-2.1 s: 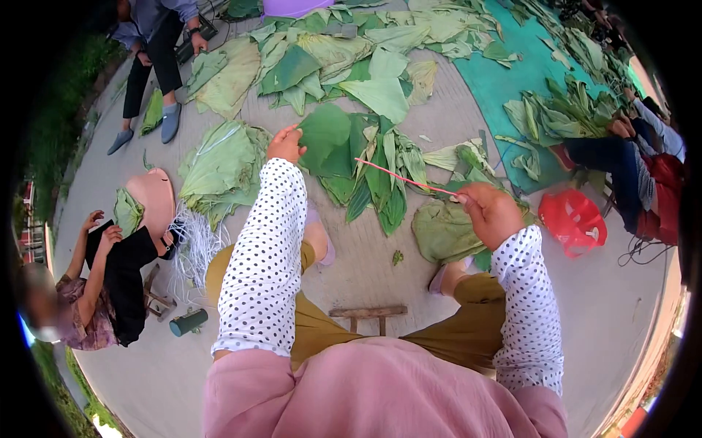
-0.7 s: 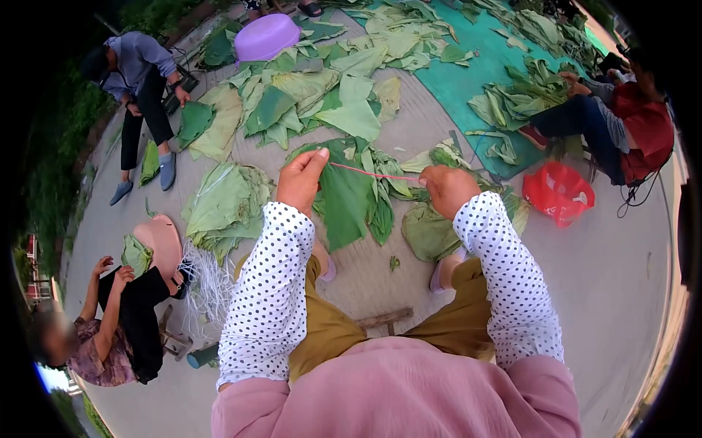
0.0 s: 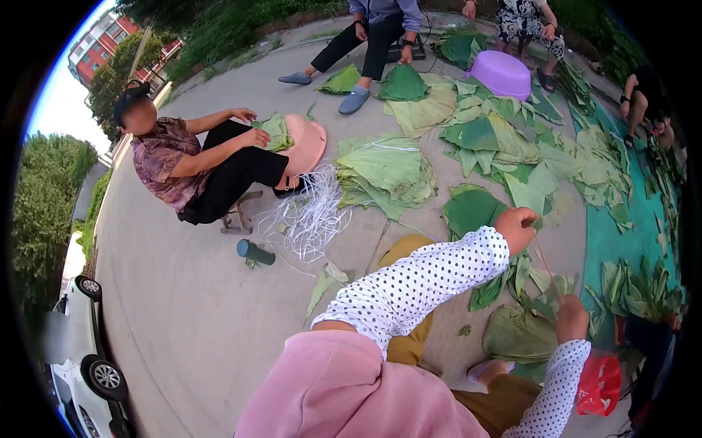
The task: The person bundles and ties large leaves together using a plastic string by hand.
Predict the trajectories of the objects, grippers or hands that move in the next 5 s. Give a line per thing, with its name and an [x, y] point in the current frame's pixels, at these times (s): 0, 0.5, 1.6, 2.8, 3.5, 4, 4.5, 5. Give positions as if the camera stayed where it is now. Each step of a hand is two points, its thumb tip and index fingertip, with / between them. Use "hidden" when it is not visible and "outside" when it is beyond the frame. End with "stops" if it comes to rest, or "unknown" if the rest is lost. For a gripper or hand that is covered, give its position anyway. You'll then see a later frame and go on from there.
pink plastic string: [545, 263] [542, 261] [535, 255] [531, 257] [529, 266] [549, 258] [543, 265] [533, 269]
folded green leaf: [496, 276] [500, 270] [532, 314] [527, 321] [518, 331] stops
left hand: [532, 232]/[534, 220] [528, 229]/[528, 216] [546, 284]/[545, 274] [558, 273]/[549, 288] [553, 267]/[548, 282] [492, 226]/[487, 228] [468, 247]/[466, 250] [477, 232]/[474, 235]
right hand: [565, 302]/[564, 302] [563, 297]/[561, 299] [558, 293]/[557, 294] [557, 310]/[560, 301] [556, 327]/[560, 314] [564, 301]/[561, 303] [569, 297]/[568, 304] [566, 292]/[566, 298]

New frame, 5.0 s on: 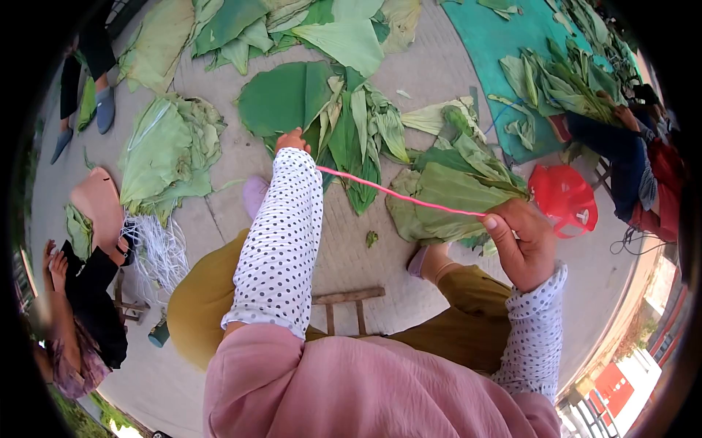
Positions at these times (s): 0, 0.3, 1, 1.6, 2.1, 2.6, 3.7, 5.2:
pink plastic string: [400, 197] [421, 191] [425, 225] [430, 207] [437, 212] [440, 218] [422, 215] [400, 219]
folded dark green leaf: [283, 99] [289, 66] [370, 218] [376, 215] [381, 199] [438, 265] [465, 281] [468, 315]
left hand: [299, 130]/[299, 136] [266, 99]/[261, 92] [286, 151]/[293, 145] [316, 161]/[315, 152] [330, 181]/[319, 142] [447, 257]/[450, 208] [448, 260]/[448, 220] [301, 198]/[302, 195]
right hand: [491, 217]/[493, 221] [502, 230]/[505, 229] [503, 254]/[507, 250] [504, 243]/[507, 243] [509, 243]/[511, 244] [489, 239]/[493, 240] [483, 244]/[482, 230] [488, 253]/[486, 245]

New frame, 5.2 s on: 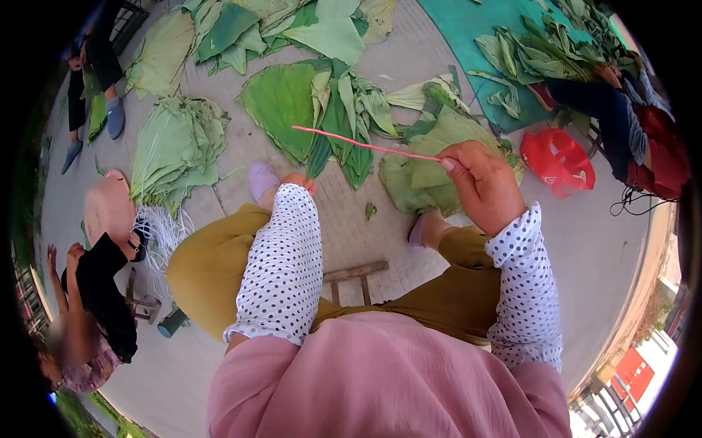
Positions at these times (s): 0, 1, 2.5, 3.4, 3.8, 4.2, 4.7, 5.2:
pink plastic string: [367, 146] [378, 119] [374, 125] [374, 122] [364, 121] [356, 126] [361, 126] [371, 132]
folded bright green leaf: [280, 104] [310, 105] [325, 159] [363, 148] [399, 153] [423, 193] [439, 180] [440, 190]
left hand: [298, 174]/[299, 173] [219, 81]/[224, 79] [321, 110]/[312, 104] [318, 100]/[310, 89] [397, 150]/[391, 131] [423, 150]/[423, 138] [399, 137]/[415, 142] [430, 167]/[448, 178]
right hand: [455, 169]/[452, 163] [472, 168]/[471, 163] [460, 164]/[460, 161] [464, 166]/[464, 162] [445, 161]/[447, 159] [454, 180]/[465, 151] [470, 176]/[456, 157] [447, 177]/[441, 152]

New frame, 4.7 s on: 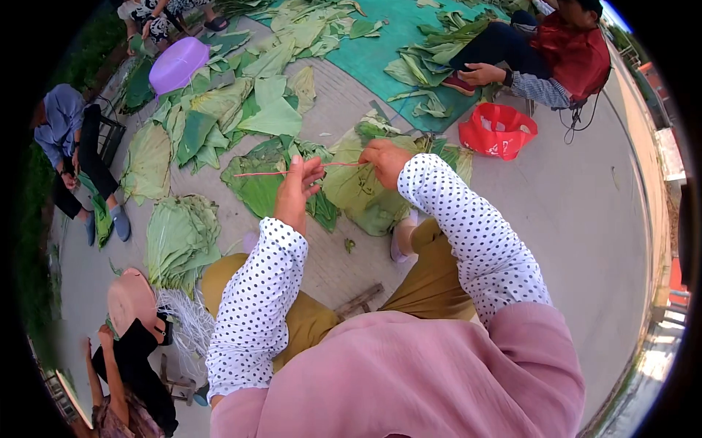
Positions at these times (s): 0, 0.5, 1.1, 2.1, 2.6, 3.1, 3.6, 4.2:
pink plastic string: [296, 171] [294, 172] [299, 232] [329, 262] [323, 267] [326, 264] [330, 262] [327, 279]
folded bright green leaf: [364, 184] [364, 188] [376, 195] stops
left hand: [292, 158]/[319, 161] [307, 162]/[337, 168] [353, 287]/[345, 273] [346, 303]/[341, 293] [313, 261]/[322, 255] [302, 257]/[316, 253] [302, 261]/[314, 254] [322, 264]/[334, 259]
right hand: [379, 168]/[362, 160] [355, 174]/[344, 161] [341, 210]/[339, 206] [338, 247]/[336, 245] [340, 257]/[335, 252] [310, 329]/[305, 315] [318, 340]/[313, 331] [324, 346]/[324, 340]

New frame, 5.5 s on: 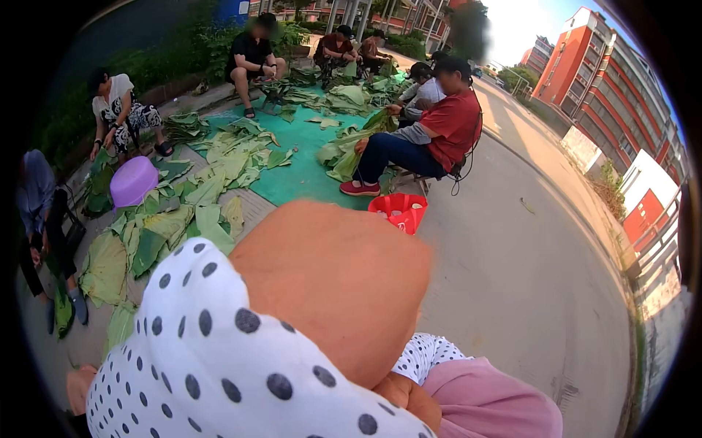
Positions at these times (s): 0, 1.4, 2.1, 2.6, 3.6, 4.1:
pink plastic string: [255, 328] [255, 328] [255, 328] [259, 340] [240, 318] [234, 300]
folded green leaf with brownish edge: [202, 297] [202, 297] [202, 297] [202, 297] [202, 297] [184, 262]
left hand: [427, 317]/[395, 289] [382, 270]/[364, 243] [230, 330]/[215, 316] [250, 353]/[248, 352] [221, 331]/[225, 335] [167, 263]/[165, 265]
right hand: outside/[236, 431] [260, 414]/[210, 386] [287, 324]/[269, 302] [270, 333]/[264, 329] [250, 316]/[248, 311] [247, 298]/[248, 296]

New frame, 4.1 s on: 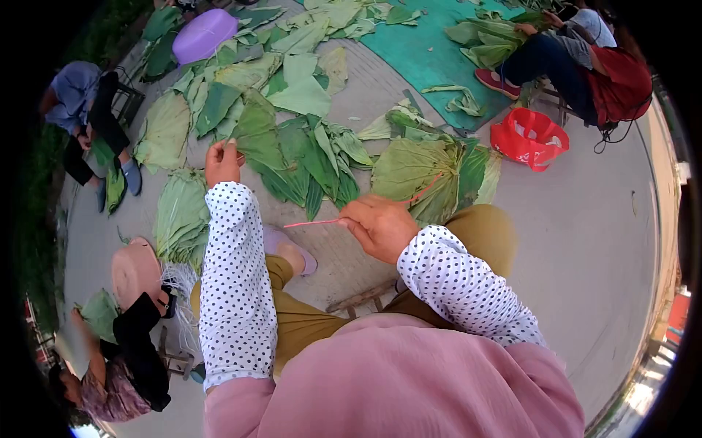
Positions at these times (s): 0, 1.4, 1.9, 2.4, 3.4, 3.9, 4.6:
pink plastic string: [327, 222] [321, 210] [323, 209] [323, 208] [333, 223] [360, 209] [312, 177]
folded green leaf with brownish edge: [258, 134] [314, 219] [318, 221] [323, 215] [347, 233] [379, 209] [411, 175]
left hand: [230, 140]/[228, 141] [272, 195]/[279, 189] [268, 194]/[275, 190] [276, 195]/[284, 191] [320, 212]/[329, 199] [310, 206]/[319, 193] [264, 200]/[267, 199]
right hand: [347, 223]/[350, 219] [348, 214]/[352, 209] [352, 213]/[354, 209] [352, 212]/[356, 210] [344, 231]/[342, 207] [429, 185]/[424, 176] [363, 189]/[361, 185]

